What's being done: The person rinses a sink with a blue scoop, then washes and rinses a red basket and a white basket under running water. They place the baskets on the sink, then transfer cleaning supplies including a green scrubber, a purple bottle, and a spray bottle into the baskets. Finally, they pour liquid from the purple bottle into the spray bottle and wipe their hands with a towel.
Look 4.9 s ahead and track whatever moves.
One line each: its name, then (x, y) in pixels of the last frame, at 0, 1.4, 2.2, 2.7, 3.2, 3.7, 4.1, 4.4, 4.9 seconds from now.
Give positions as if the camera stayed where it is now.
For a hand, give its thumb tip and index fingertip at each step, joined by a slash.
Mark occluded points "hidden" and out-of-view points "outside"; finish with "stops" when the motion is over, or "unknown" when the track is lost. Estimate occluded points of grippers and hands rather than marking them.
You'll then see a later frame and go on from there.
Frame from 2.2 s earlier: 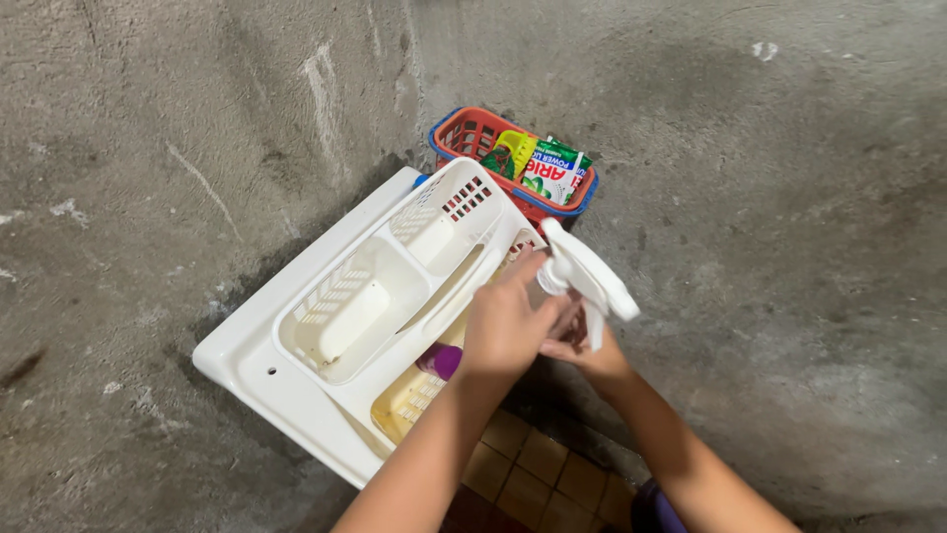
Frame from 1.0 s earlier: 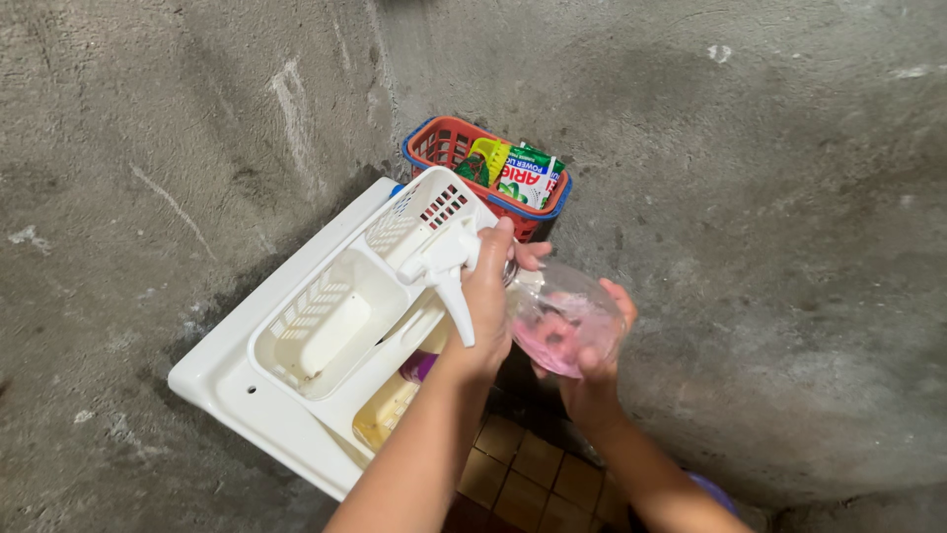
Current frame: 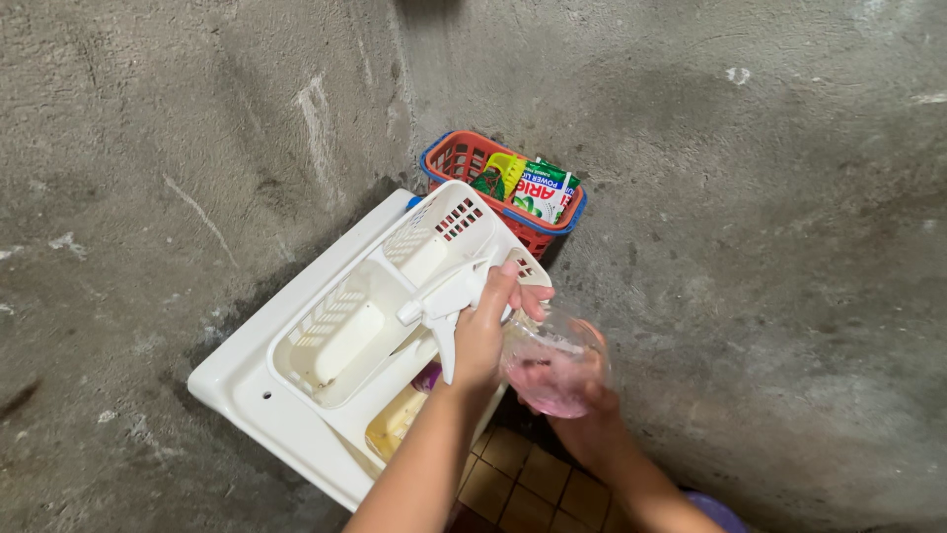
clear spray bottle with white trigger: (525, 341) (521, 307) (510, 303) (508, 304) (498, 322) (494, 318) (482, 322) (471, 337) (640, 377)
purple bottle with red cap: (429, 379) (429, 379) (421, 362) (424, 361) (424, 353) (418, 356) (399, 357) (295, 434) hidden
left hand: (506, 265)/(514, 301) (477, 389)/(492, 369) (438, 406)/(445, 378) (442, 379)/(422, 370) (439, 395)/(447, 390) (459, 424)/(457, 386) (456, 404)/(460, 374) (438, 388)/(440, 363) (231, 488)/(239, 491)
right hand: (591, 384)/(567, 320) (528, 298)/(540, 283) (522, 308)/(526, 288) (569, 318)/(560, 267) (540, 328)/(523, 318) (517, 333)/(495, 314) (509, 330)/(495, 309) (527, 350)/(487, 306) outside/(274, 472)

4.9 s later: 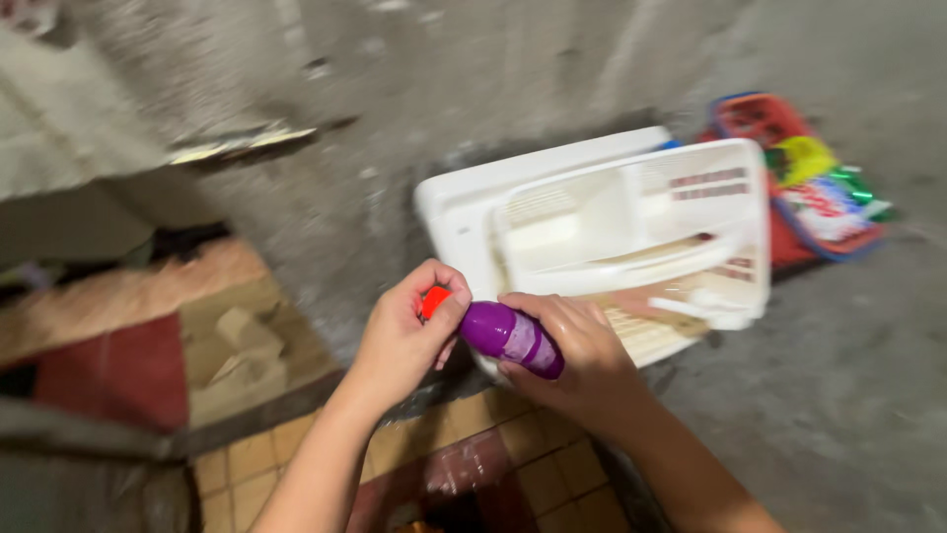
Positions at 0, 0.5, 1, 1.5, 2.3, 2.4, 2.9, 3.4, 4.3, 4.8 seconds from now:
purple bottle with red cap: (500, 335) (303, 389) (309, 373) (427, 332) hidden hidden hidden hidden hidden hidden
left hand: (468, 294)/(467, 300) (310, 374)/(293, 374) (316, 368)/(305, 351) (344, 387)/(338, 364) (386, 425)/(392, 407) (407, 444)/(415, 426) outside unknown
right hand: (507, 370)/(509, 304) (315, 412)/(311, 365) (330, 401)/(329, 363) (425, 342)/(437, 323) (428, 426)/(422, 396) (440, 448)/(434, 423) outside unknown

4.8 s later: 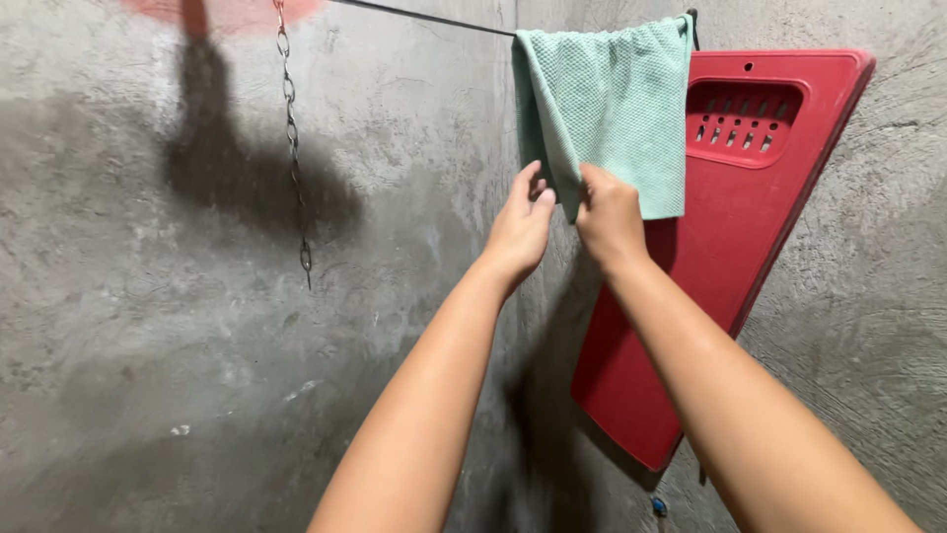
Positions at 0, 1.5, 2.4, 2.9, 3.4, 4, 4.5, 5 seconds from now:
mint green towel: (607, 118) outside outside outside outside hidden outside outside
left hand: (549, 191)/(533, 158) (445, 512)/(460, 501) outside outside outside unknown
right hand: (588, 192)/(575, 166) outside/(428, 506) outside outside outside outside outside unknown

